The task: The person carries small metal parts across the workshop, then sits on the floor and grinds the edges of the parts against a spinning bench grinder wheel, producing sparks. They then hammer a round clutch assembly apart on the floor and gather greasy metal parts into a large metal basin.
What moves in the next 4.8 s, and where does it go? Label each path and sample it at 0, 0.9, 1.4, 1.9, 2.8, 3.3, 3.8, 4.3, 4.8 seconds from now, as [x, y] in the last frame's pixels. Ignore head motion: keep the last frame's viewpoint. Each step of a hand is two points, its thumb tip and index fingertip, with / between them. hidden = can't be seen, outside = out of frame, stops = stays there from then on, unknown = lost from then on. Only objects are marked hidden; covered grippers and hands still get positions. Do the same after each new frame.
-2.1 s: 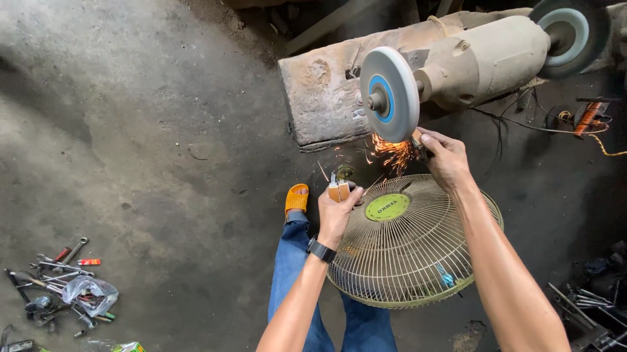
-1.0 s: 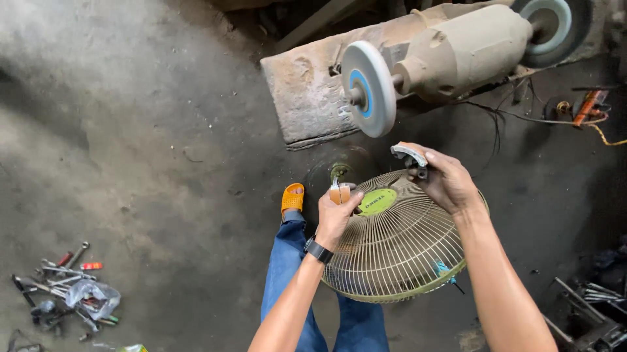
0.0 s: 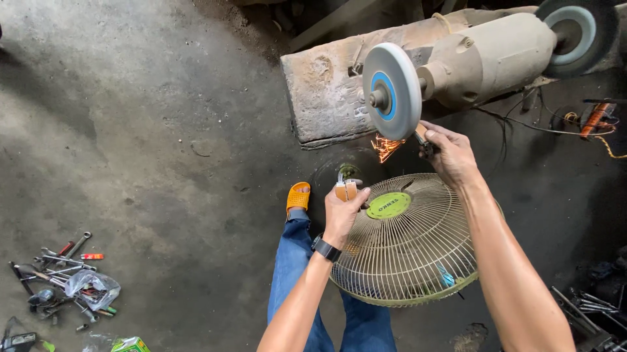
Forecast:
curved clutch shoe with orange lining: [423, 140] [384, 194] [385, 205] [364, 197] [350, 202] [360, 199] [368, 207] [376, 215] [384, 223]
curved clutch shoe with orange lining: [351, 190] [372, 193] [406, 216] [436, 154] [424, 131] [424, 147] [416, 129] [398, 197] [386, 201]
curved clutch shoe with orange lining: [341, 190] [367, 191] [365, 187] [363, 185] [339, 188] [346, 189] [352, 190] [376, 196] [407, 191]
left hand: [367, 191]/[362, 184] [383, 196]/[384, 175] [359, 195]/[386, 186] [355, 178]/[367, 183] [347, 183]/[353, 185] [357, 181]/[353, 178] [375, 186]/[350, 171] [399, 199]/[393, 186] [398, 188]/[399, 178]
right hand: [427, 132]/[418, 122] [391, 212]/[392, 200] [402, 228]/[407, 216] [451, 149]/[438, 142] [423, 119]/[415, 121] [440, 142]/[427, 137] [416, 118]/[410, 117] [419, 197]/[415, 193] [425, 194]/[417, 196]

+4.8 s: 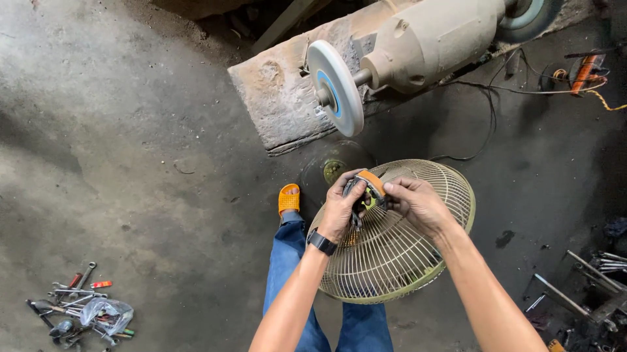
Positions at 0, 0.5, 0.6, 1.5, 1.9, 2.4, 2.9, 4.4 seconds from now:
curved clutch shoe with orange lining: [354, 220] [349, 209] [339, 210] [327, 217] [336, 217] [313, 216] [290, 220] hidden
curved clutch shoe with orange lining: [353, 198] [343, 193] [335, 197] [328, 202] [333, 205] [313, 205] [289, 205] hidden
curved clutch shoe with orange lining: [371, 185] [378, 126] [373, 122] [384, 125] [381, 157] [328, 197] [302, 200] hidden
green electric fan with wire guard: [392, 231] [392, 231] [392, 231] [392, 231] [392, 231] [392, 231] [392, 231] [552, 274]
left hand: [361, 182]/[364, 172] [355, 180]/[355, 173] [341, 180]/[345, 177] [330, 186]/[333, 186] [340, 189]/[349, 175] [321, 190]/[327, 180] [297, 196]/[298, 182] unknown
right hand: [389, 185]/[382, 188] [384, 128]/[380, 117] [372, 118]/[368, 112] [382, 112]/[374, 107] [393, 150]/[378, 143] [424, 111]/[427, 95] [460, 132]/[457, 123] [575, 271]/[560, 268]

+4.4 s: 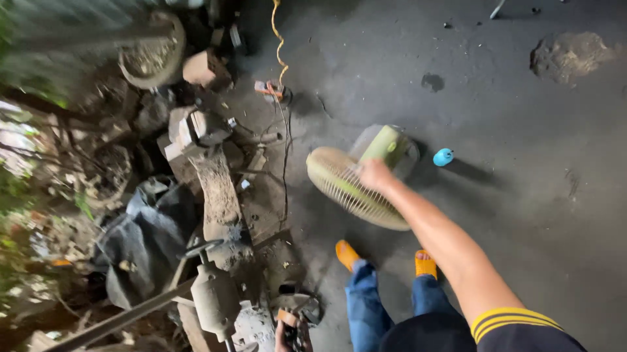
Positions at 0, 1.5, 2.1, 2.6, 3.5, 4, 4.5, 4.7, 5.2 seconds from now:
curved clutch shoe with orange lining: hidden [576, 182] outside outside hidden hidden hidden hidden hidden
curved clutch shoe with orange lining: hidden [582, 172] outside outside hidden hidden hidden hidden hidden
curved clutch shoe with orange lining: hidden [618, 190] outside outside hidden hidden hidden hidden hidden
green electric fan with wire guard: [362, 184] [461, 133] hidden hidden hidden hidden hidden hidden hidden
right hand: [357, 168]/[361, 171] [616, 197]/[610, 198] outside outside unknown

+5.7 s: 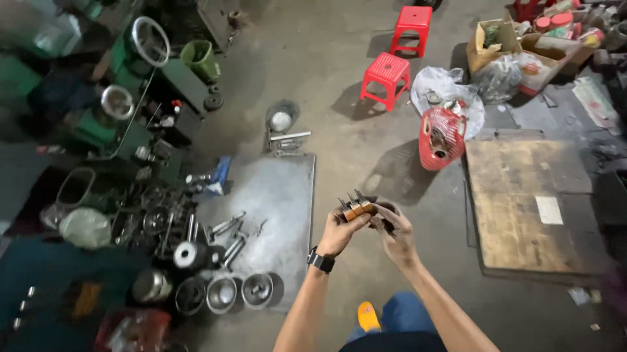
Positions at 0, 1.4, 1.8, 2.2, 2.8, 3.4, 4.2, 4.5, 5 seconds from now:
curved clutch shoe with orange lining: [350, 212] outside outside outside outside outside outside outside outside
curved clutch shoe with orange lining: [359, 208] outside outside outside outside outside outside outside outside
curved clutch shoe with orange lining: [368, 205] outside outside outside outside outside outside outside outside
left hand: [365, 216]/[368, 204] outside outside outside outside outside outside outside outside
right hand: [373, 220]/[371, 205] outside outside outside outside outside outside outside outside

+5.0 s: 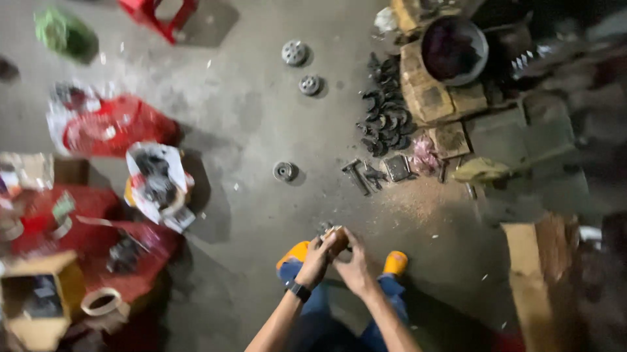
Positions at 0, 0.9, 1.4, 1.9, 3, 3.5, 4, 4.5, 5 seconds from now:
curved clutch shoe with orange lining: [331, 240] [327, 211] [323, 172] [312, 165] stops
curved clutch shoe with orange lining: [336, 238] [328, 209] [325, 170] [314, 160] stops
curved clutch shoe with orange lining: [340, 238] [330, 208] [327, 167] [314, 149] stops
dark round clutch assembly: [285, 172] [285, 172] [285, 172] [282, 169] [309, 205] stops
screwdriver with thick black handle: [372, 176] [372, 176] [372, 176] [372, 176] [372, 176] [372, 176] [372, 176] [356, 179] [345, 198]
left hand: [333, 237]/[339, 235] [328, 216]/[329, 222] [276, 225]/[271, 210] [278, 229]/[273, 212] [278, 228]/[271, 211] [296, 226]/[290, 216] [289, 226]/[289, 212] [294, 231]/[289, 228] [308, 220]/[303, 201]
right hand: [331, 257]/[345, 228] [332, 216]/[326, 202] [327, 179]/[328, 162] [287, 178]/[282, 157] [316, 218]/[303, 199] [337, 191]/[336, 184] [381, 173]/[383, 169] [358, 186]/[357, 173] [345, 204]/[341, 196]

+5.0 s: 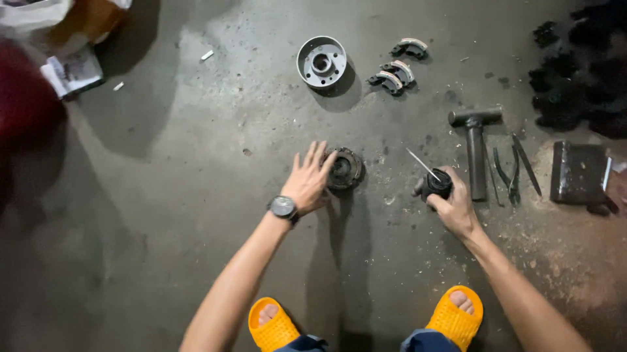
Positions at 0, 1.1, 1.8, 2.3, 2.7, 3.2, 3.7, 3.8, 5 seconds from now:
dark round clutch assembly: [341, 168] [338, 183] [346, 186] [346, 188] [346, 185] [346, 190] [346, 193] [346, 193] [348, 188]
screwdriver with thick black handle: [437, 184] [371, 180] [379, 158] hidden hidden hidden hidden hidden hidden
left hand: [325, 195]/[333, 150] [347, 203]/[335, 160] [341, 172]/[337, 164] [341, 173]/[338, 164] [335, 173]/[337, 163] [336, 186]/[342, 171] [330, 161]/[330, 155] [324, 163]/[327, 154] [355, 210]/[332, 170]
right hand: [428, 197]/[425, 177] [357, 184]/[352, 167] [374, 180]/[354, 169] [355, 174]/[356, 170] [364, 153]/[370, 151] [373, 159]/[375, 162] [374, 161]/[374, 161] [375, 162]/[375, 162] [384, 175]/[384, 165]

